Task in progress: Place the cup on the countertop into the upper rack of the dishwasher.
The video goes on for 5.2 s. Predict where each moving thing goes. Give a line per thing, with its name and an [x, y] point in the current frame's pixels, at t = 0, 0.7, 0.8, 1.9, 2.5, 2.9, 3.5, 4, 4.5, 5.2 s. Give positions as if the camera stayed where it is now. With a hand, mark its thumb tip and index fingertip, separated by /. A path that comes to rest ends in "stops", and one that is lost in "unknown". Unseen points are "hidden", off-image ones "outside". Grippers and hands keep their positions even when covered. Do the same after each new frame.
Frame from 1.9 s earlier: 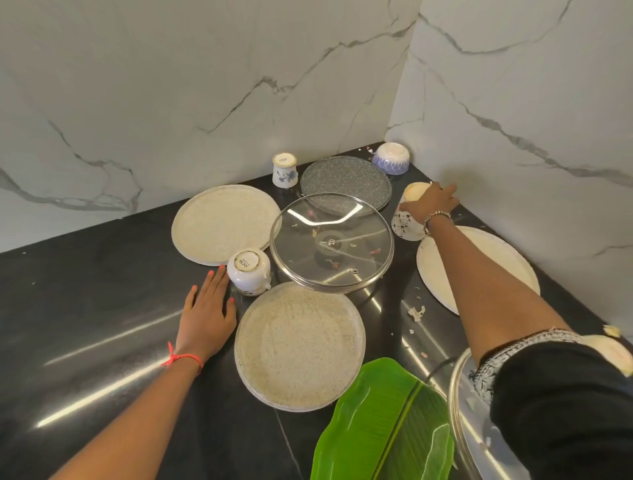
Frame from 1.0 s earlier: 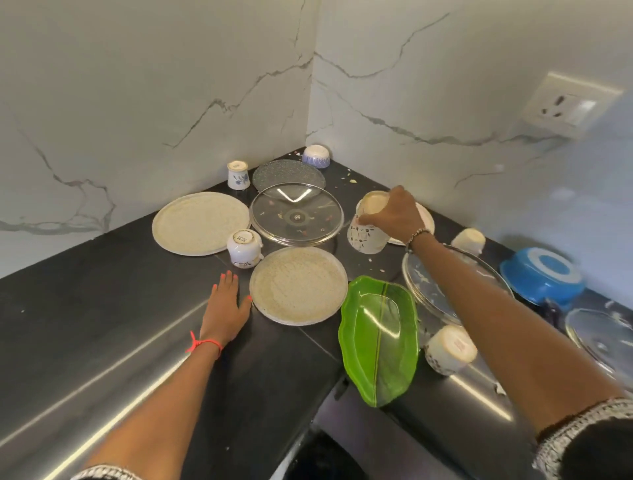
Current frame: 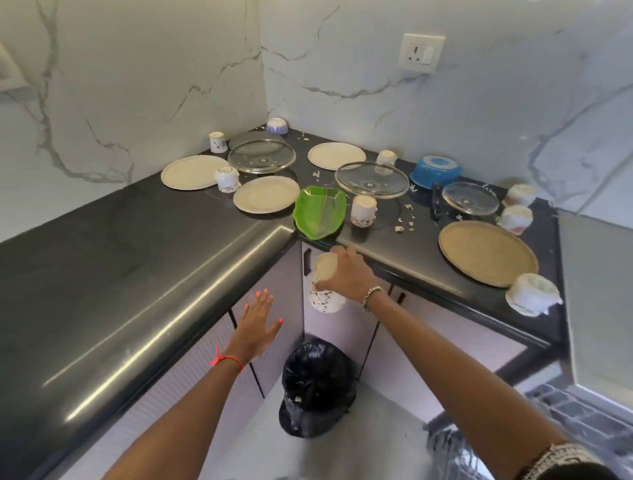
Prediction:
large speckled cream mug: [327, 283] outside outside outside outside outside outside outside stops
left hand: [281, 316]/[268, 291] outside/[299, 468] outside outside outside outside outside outside outside [308, 446]/[305, 397]
right hand: [313, 288]/[331, 253] outside/[381, 479] outside outside outside outside outside outside outside [345, 441]/[353, 400]

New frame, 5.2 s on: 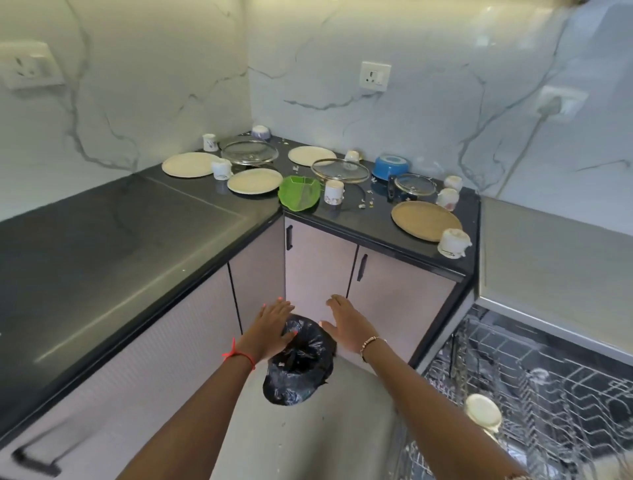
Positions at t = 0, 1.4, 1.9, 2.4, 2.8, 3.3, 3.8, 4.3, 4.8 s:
small white teacup: [222, 169] [222, 169] [222, 169] [218, 168] [241, 178] [278, 223] [308, 289] [360, 406] outside
left hand: [296, 327]/[293, 300] [217, 201]/[208, 192] [211, 184]/[201, 183] [212, 186]/[201, 183] [220, 196]/[206, 189] [259, 231]/[244, 220] [281, 295]/[268, 275] [332, 424]/[319, 373] outside/[432, 454]
right hand: [322, 319]/[327, 299] [239, 176]/[240, 170] [218, 168]/[218, 152] [212, 166]/[217, 154] [234, 180]/[239, 164] [272, 227]/[277, 207] [300, 296]/[307, 270] [348, 423]/[363, 384] outside

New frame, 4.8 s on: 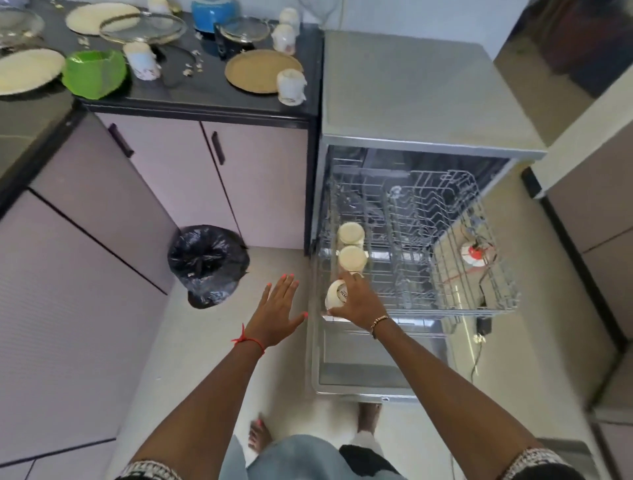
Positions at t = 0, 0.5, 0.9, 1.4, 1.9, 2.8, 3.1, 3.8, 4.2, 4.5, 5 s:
small white teacup: [337, 296] [422, 294] [418, 286] [386, 288] [382, 292] [384, 296] [384, 297] [383, 291] stops
left hand: [306, 311]/[296, 275] [399, 312]/[380, 288] [380, 312]/[376, 292] [350, 333]/[368, 310] [354, 332]/[371, 309] [359, 336]/[370, 311] stops
right hand: [327, 312]/[338, 277] [416, 307]/[423, 276] [413, 294]/[422, 269] [382, 296]/[385, 271] [380, 302]/[382, 276] [381, 306]/[388, 279] [381, 309]/[387, 280] [382, 305]/[388, 277] stops

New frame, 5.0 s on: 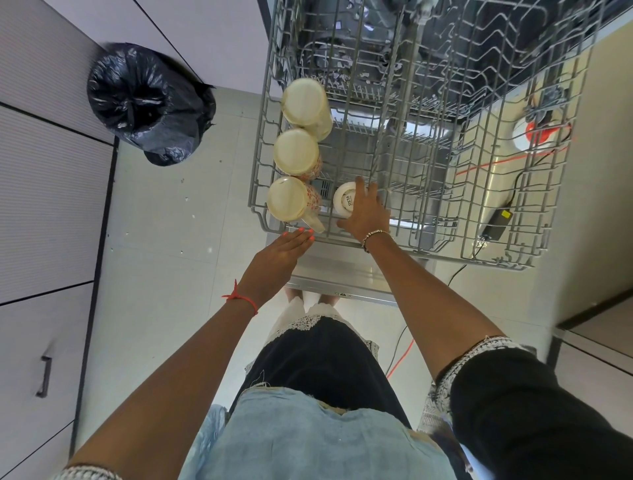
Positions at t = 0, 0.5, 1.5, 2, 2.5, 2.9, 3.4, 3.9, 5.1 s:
left hand: [286, 268]/[308, 239] [287, 270]/[299, 242] [279, 266]/[294, 239] [280, 266]/[294, 239] [228, 265]/[225, 225] [72, 204]/[52, 157] outside outside outside
right hand: [338, 222]/[360, 178] [345, 227]/[359, 177] [337, 229]/[344, 184] [340, 232]/[355, 178] [275, 221]/[278, 176] [128, 166]/[130, 124] outside outside outside

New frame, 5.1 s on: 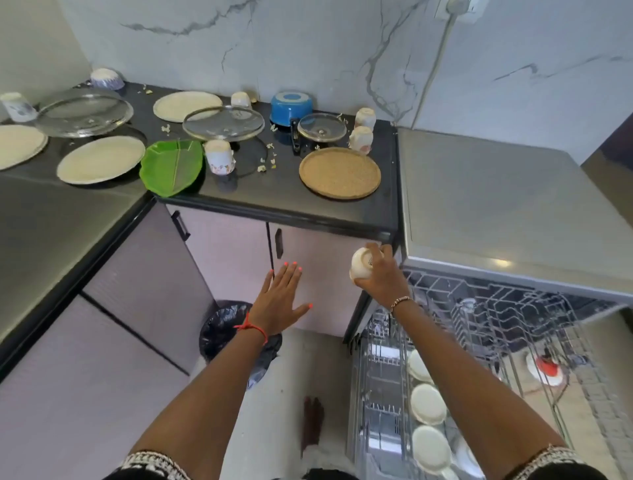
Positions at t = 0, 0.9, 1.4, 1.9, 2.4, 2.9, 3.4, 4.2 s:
small white teacup: [363, 264] [491, 460] [507, 434] [466, 414] [459, 415] [466, 416] stops
left hand: [312, 303]/[299, 264] outside/[435, 432] [474, 456]/[434, 411] [419, 442]/[410, 404] [420, 435]/[409, 399] [423, 438]/[410, 401] outside/[390, 446] [236, 351]/[224, 319]
right hand: [354, 280]/[364, 248] outside/[487, 434] [510, 461]/[504, 413] [464, 435]/[462, 396] [455, 432]/[458, 396] [465, 427]/[474, 399] [452, 439]/[447, 410] [290, 335]/[294, 323]

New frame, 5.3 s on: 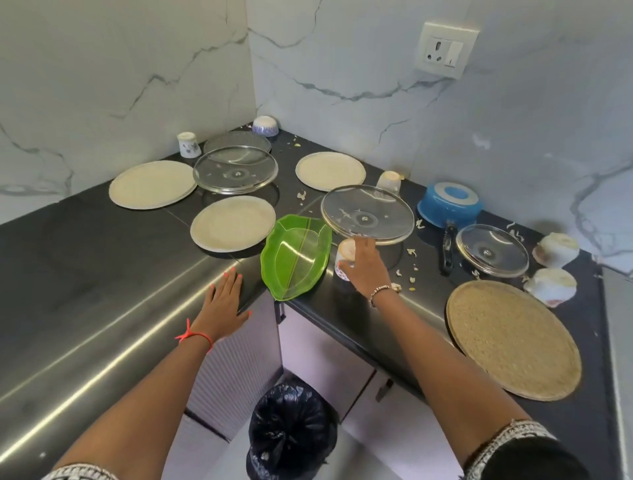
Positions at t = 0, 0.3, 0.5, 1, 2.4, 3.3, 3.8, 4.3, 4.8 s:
white mug with red and dark pattern: [347, 259] [344, 264] [355, 282] [389, 386] hidden hidden hidden outside outside
left hand: [249, 306]/[236, 271] [252, 310]/[237, 272] [255, 314]/[239, 275] [276, 370]/[260, 317] outside outside outside outside outside
right hand: [343, 263]/[354, 237] [339, 268]/[352, 241] [345, 282]/[359, 258] [367, 347]/[390, 315] unknown

